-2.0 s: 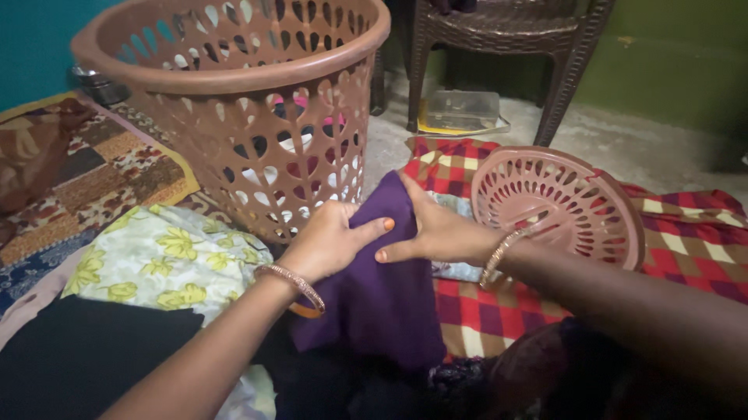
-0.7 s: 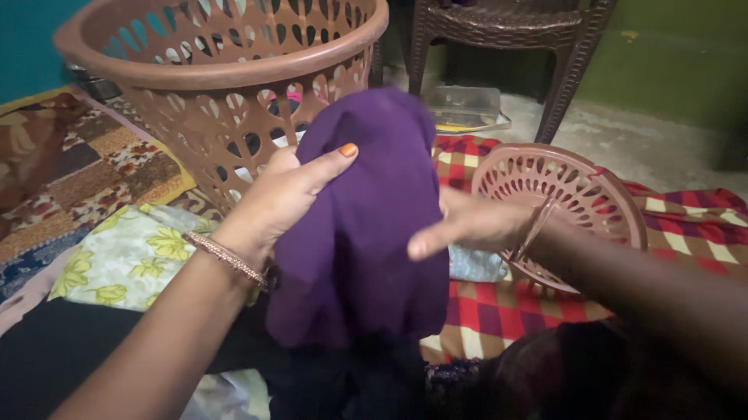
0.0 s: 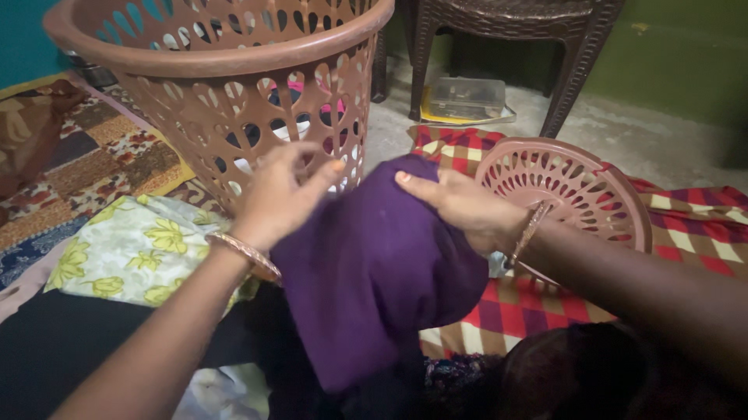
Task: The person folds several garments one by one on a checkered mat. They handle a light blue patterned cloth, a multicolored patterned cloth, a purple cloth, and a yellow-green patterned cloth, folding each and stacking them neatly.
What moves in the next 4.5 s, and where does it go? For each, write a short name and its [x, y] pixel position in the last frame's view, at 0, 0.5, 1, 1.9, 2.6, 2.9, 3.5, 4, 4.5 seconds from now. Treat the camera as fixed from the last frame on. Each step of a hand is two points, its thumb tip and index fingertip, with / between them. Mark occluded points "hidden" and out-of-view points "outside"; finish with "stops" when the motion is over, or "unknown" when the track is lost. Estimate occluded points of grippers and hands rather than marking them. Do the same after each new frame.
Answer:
purple cloth: [376, 266] [406, 236] [380, 266] [346, 277] [398, 281] [407, 278] [417, 256] [470, 98] [430, 263]
left hand: [341, 178]/[321, 153] [413, 265]/[380, 154] [396, 210]/[387, 192] [380, 205]/[377, 214] [370, 273]/[373, 252] [374, 270]/[380, 249] [372, 207]/[371, 208] [407, 78]/[432, 66] [387, 325]/[411, 322]
right hand: [401, 178]/[390, 198] [416, 215]/[391, 192] [408, 130]/[407, 124] [393, 242]/[368, 132] [421, 237]/[402, 219] [432, 233]/[411, 219] [442, 196]/[430, 188] [559, 105]/[552, 61] [476, 328]/[457, 318]

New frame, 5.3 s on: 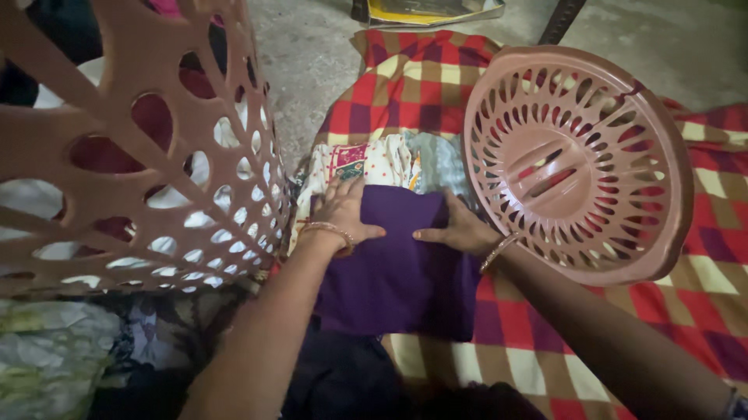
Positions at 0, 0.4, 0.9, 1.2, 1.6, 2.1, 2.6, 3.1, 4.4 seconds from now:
purple cloth: [397, 262] [400, 270] [418, 264] [468, 161] [441, 202] [441, 206] [437, 199] [424, 198] [424, 198]
pink plastic basket lid: [575, 166] [575, 166] [586, 163] [602, 153] [603, 150] [597, 153] [601, 156] [598, 165] [598, 165]
left hand: [381, 236]/[358, 177] [398, 250]/[370, 198] [426, 232]/[408, 215] [429, 150]/[434, 157] [413, 215]/[393, 216] [415, 198]/[377, 166] [403, 203]/[355, 171] [418, 234]/[398, 183] [308, 322]/[267, 233]
right hand: [415, 236]/[442, 183] [447, 224]/[463, 193] [490, 207]/[494, 203] [521, 184]/[515, 198] [508, 188]/[504, 197] [477, 209]/[492, 170] [478, 193]/[485, 174] [438, 241]/[454, 203] [321, 299]/[284, 227]

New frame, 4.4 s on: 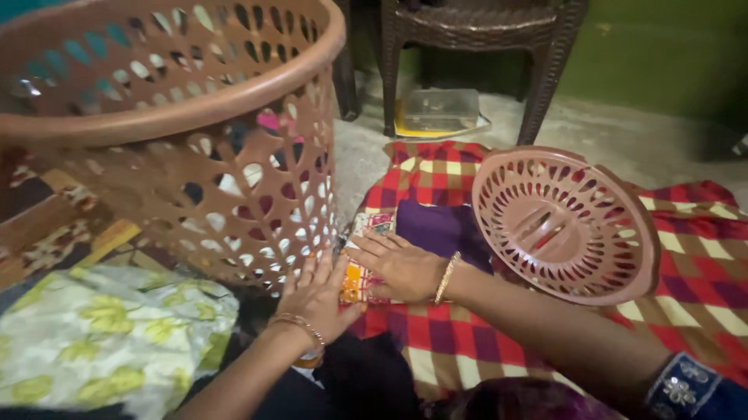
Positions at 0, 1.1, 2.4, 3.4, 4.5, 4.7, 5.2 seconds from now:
yellow-green floral garment: [117, 338] [84, 345] [306, 393] [310, 385] [304, 405] [313, 395] [316, 353]
left hand: [362, 309]/[339, 252] [145, 407]/[134, 401] [215, 239]/[251, 239] [254, 277]/[282, 269] [250, 337]/[244, 279] [290, 345]/[291, 295] [222, 224]/[231, 194]
right hand: [371, 295]/[350, 248] [287, 412]/[247, 374] [290, 315]/[282, 244] [357, 335]/[341, 313] [317, 244]/[292, 245] [296, 284]/[262, 288] [396, 230]/[355, 221]

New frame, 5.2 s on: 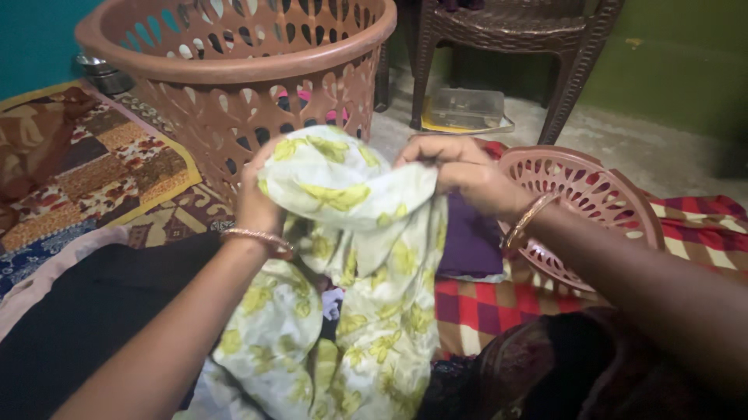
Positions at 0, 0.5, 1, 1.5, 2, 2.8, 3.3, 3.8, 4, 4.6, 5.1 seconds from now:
yellow-green floral garment: [351, 268] [395, 293] [395, 239] [371, 295] [370, 272] [391, 287] [397, 291] [393, 288] [386, 277] [383, 238] [342, 211]
left hand: [294, 159]/[301, 139] [396, 285]/[436, 280] [363, 202]/[344, 188] [369, 221]/[370, 200] [330, 229]/[316, 192] [337, 312]/[370, 237] [363, 241]/[385, 221] [377, 226]/[368, 183] [374, 201]/[351, 176] [347, 177]/[350, 168] [273, 138]/[282, 135]
right hand: [428, 168]/[397, 161] [408, 196]/[386, 174] [442, 152]/[427, 127] [390, 244]/[346, 174] [421, 173]/[417, 147] [449, 169]/[417, 162] [402, 198]/[394, 201] [381, 184]/[368, 154] [380, 211]/[368, 143] [392, 165]/[415, 70] [441, 174]/[431, 166]

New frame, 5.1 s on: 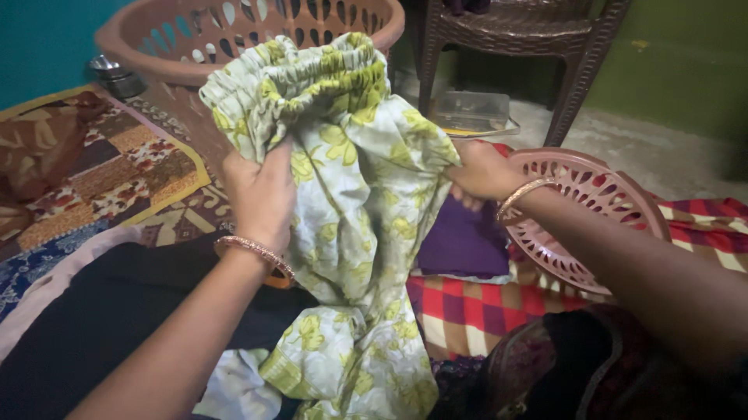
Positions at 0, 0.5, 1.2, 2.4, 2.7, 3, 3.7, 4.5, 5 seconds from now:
yellow-green floral garment: [351, 210] [368, 196] [372, 193] [393, 255] [390, 256] [387, 252] [403, 208] [410, 261] [413, 208]
left hand: [284, 139]/[293, 135] [295, 126]/[308, 110] [321, 63]/[334, 39] [367, 143]/[390, 153] [373, 143]/[392, 147] [376, 153]/[379, 155] [383, 115]/[384, 91] [377, 210]/[365, 202] [382, 107]/[351, 120]
right hand: [449, 174]/[439, 166] [440, 160]/[461, 109] [451, 140]/[446, 129] [425, 161]/[401, 170] [451, 126]/[419, 146] [436, 134]/[427, 153] [464, 95]/[455, 80] [455, 175]/[446, 169] [505, 115]/[495, 121]

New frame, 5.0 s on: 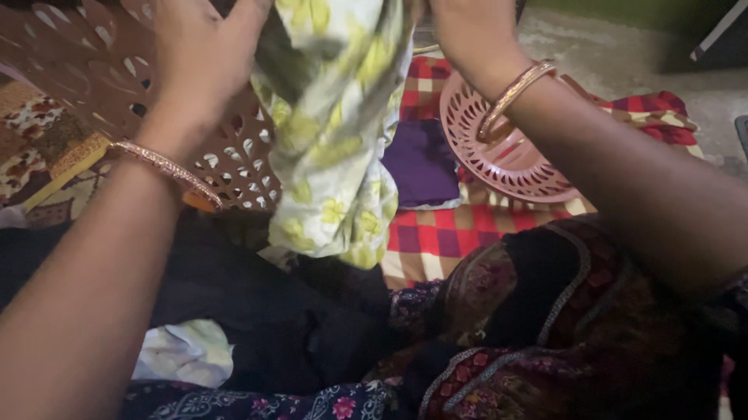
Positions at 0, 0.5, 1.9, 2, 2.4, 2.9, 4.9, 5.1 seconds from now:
yellow-green floral garment: [333, 128] [370, 130] [369, 213] [368, 215] [372, 200] [371, 205] [393, 89] [392, 74]
left hand: outside/[221, 14] outside [375, 297]/[378, 273] [377, 300]/[381, 280] [334, 185]/[331, 183] [332, 197]/[298, 194] [351, 30]/[350, 27] [342, 47]/[344, 43]
right hand: outside/[417, 1] outside [436, 259]/[433, 248] [434, 263]/[432, 254] [399, 166]/[399, 165] [400, 192]/[427, 163] [440, 33]/[437, 29] unknown

